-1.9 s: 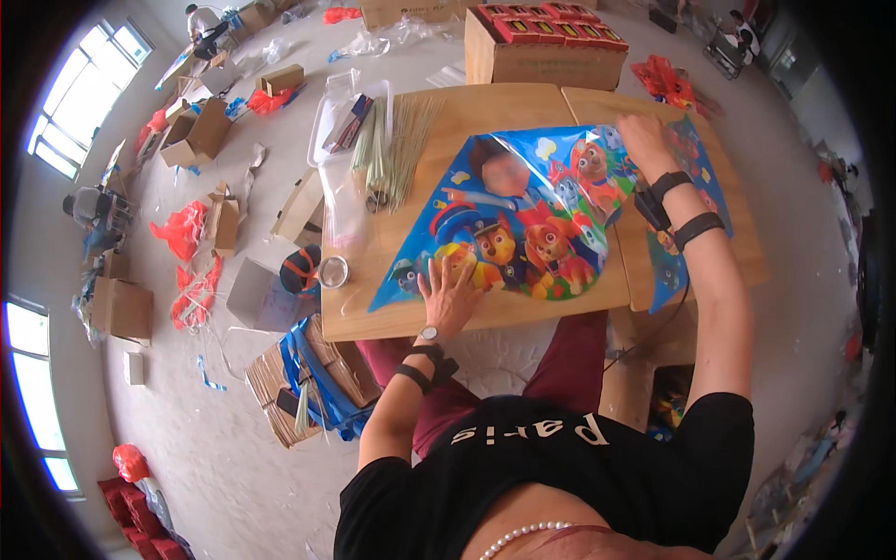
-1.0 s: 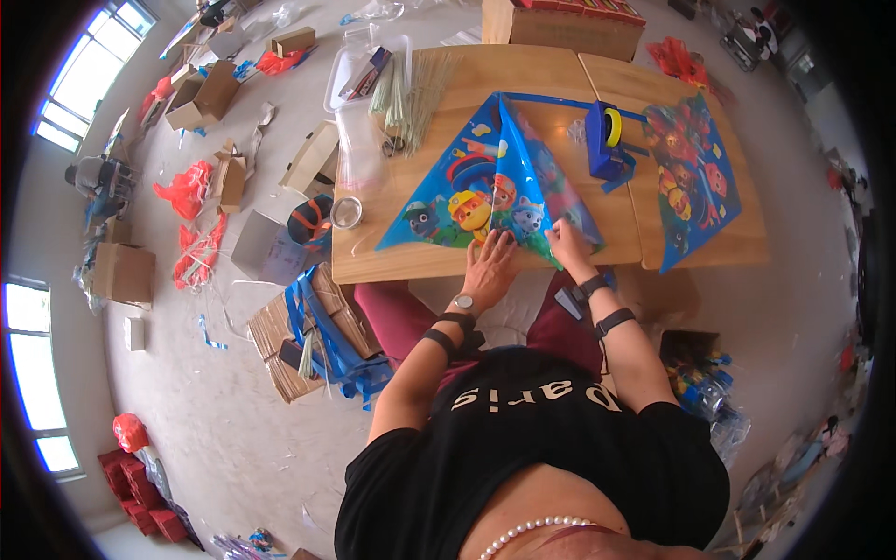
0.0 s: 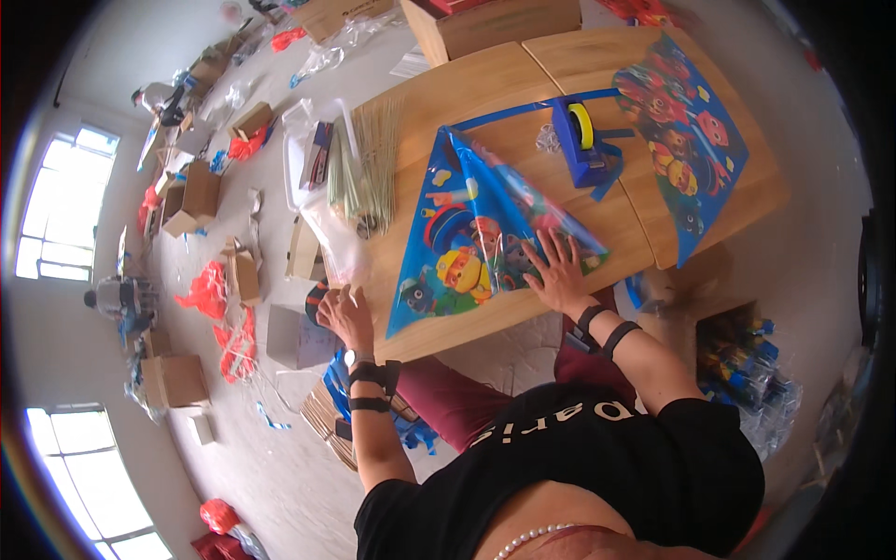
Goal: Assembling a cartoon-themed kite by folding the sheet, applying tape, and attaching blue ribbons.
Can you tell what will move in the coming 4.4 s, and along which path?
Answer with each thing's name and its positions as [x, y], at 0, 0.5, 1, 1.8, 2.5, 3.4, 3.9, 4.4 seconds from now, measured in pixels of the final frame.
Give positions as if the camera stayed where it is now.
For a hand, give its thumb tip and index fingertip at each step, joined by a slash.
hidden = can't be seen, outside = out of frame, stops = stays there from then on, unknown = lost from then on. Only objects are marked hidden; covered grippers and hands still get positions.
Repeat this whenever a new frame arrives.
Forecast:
long blue ribbon: [532, 106] [532, 106] [536, 105] [557, 90] [554, 96] [557, 74] outside [585, 268]
left hand: [359, 289]/[351, 288] [459, 133]/[454, 128] [457, 126]/[449, 119] [489, 114]/[484, 117] [478, 110]/[473, 116] [533, 16]/[523, 35] outside [587, 279]/[577, 254]

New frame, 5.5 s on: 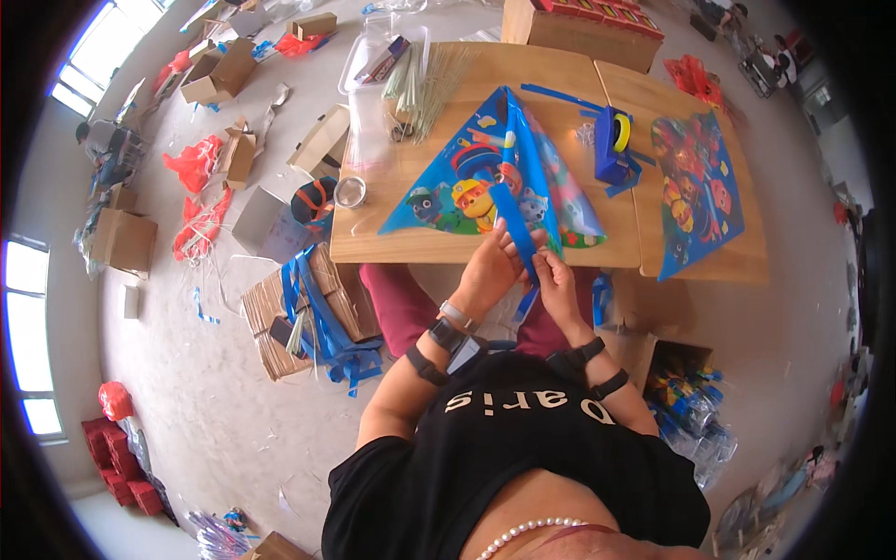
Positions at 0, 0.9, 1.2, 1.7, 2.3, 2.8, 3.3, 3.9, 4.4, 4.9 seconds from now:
long blue ribbon: [524, 245] [528, 270] [527, 276] [518, 289] [520, 282] [521, 281] [520, 281] [527, 264] stops
left hand: [495, 221]/[530, 228] [531, 270]/[525, 275] [527, 265]/[524, 269] [505, 243]/[502, 242] [526, 259]/[518, 267] [521, 262]/[509, 270] [521, 260]/[512, 268] [520, 263]/[528, 246] [516, 277]/[534, 256] [522, 277]/[534, 254]
right hand: [535, 257]/[527, 264] [534, 259]/[535, 265] [534, 264]/[533, 270] [542, 262]/[539, 270] [560, 262]/[562, 259] [558, 264]/[558, 249] [553, 269]/[547, 251] [551, 270]/[545, 251] [558, 268]/[554, 243] [561, 268]/[559, 240]

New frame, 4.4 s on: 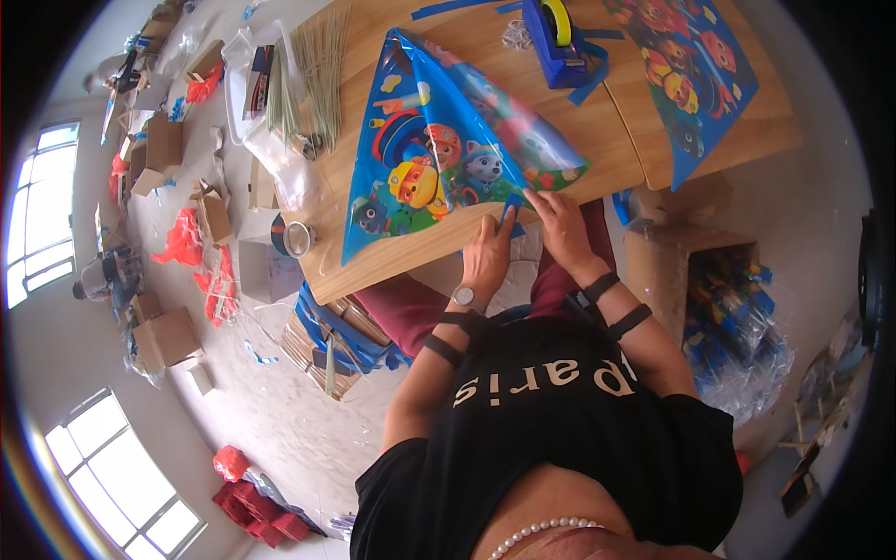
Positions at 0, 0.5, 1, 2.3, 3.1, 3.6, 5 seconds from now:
right hand: [544, 216]/[527, 190] [547, 213]/[531, 184] [560, 147]/[560, 134] [579, 67]/[580, 74] [540, 184]/[525, 191] [536, 190]/[521, 196] [518, 180]/[527, 172]

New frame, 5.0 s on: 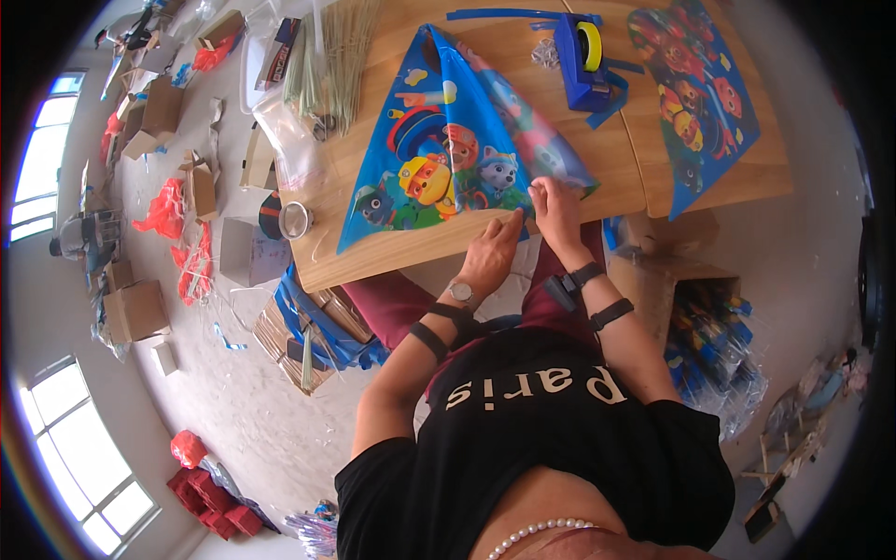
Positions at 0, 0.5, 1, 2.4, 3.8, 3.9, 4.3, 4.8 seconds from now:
long blue ribbon: [525, 228] [524, 230] [523, 231] [522, 231] [422, 274] [419, 274] [410, 276] [410, 271]
left hand: [505, 249]/[520, 220] [503, 249]/[520, 220] [505, 248]/[520, 218] [506, 247]/[521, 217] [401, 254]/[391, 243] [396, 258]/[396, 253] [389, 258]/[399, 264] [378, 248]/[382, 259]
right hand: [527, 193]/[537, 186] [523, 192]/[534, 184] [562, 160]/[562, 157] [598, 124]/[598, 130] [382, 243]/[369, 207] [379, 241]/[364, 208] [371, 233]/[351, 209] [375, 230]/[350, 202]

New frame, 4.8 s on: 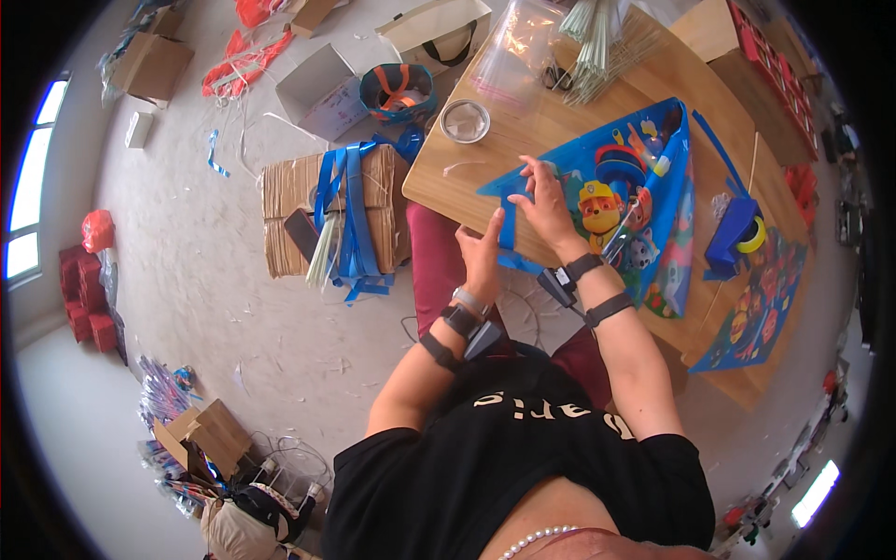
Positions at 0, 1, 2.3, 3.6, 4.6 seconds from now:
left hand: [500, 214]/[477, 219] [500, 206]/[476, 200] [500, 205]/[481, 201] [489, 192]/[473, 192] [502, 197]/[463, 204]
right hand: [512, 198]/[521, 158] [524, 190]/[527, 161] [537, 183]/[517, 189] [523, 189]/[507, 192] [511, 183]/[526, 171]

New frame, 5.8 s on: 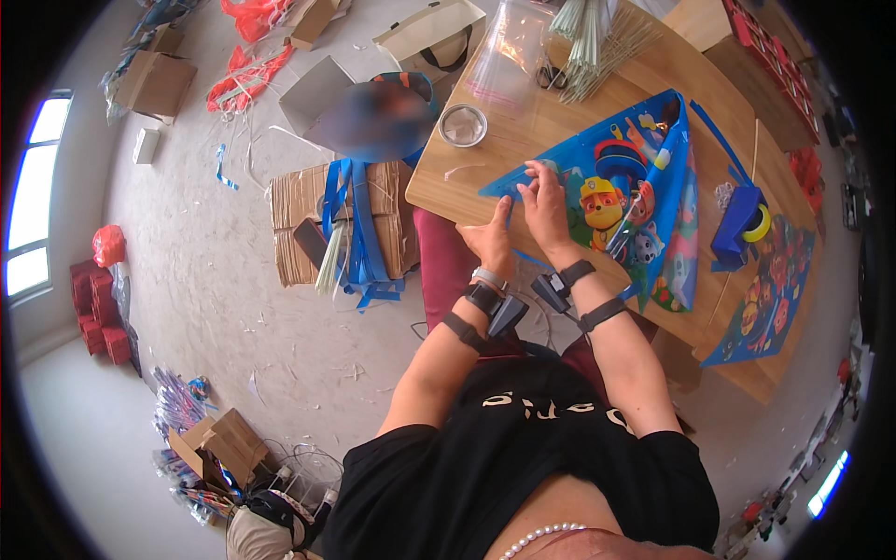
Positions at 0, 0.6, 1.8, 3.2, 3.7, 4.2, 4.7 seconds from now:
long blue ribbon: [522, 255] [519, 253] [560, 274] [526, 244] stops
left hand: [508, 199]/[469, 202] [505, 198]/[471, 199] [489, 142]/[485, 137] [583, 252]/[595, 226] [487, 149]/[467, 126] [349, 274]/[350, 276] [332, 208]/[328, 211]
right hand: [517, 188]/[523, 171] [508, 180]/[528, 162] [679, 270]/[686, 270] [608, 253]/[629, 227] [615, 254]/[631, 228] [626, 256]/[640, 230] [631, 260]/[645, 233]

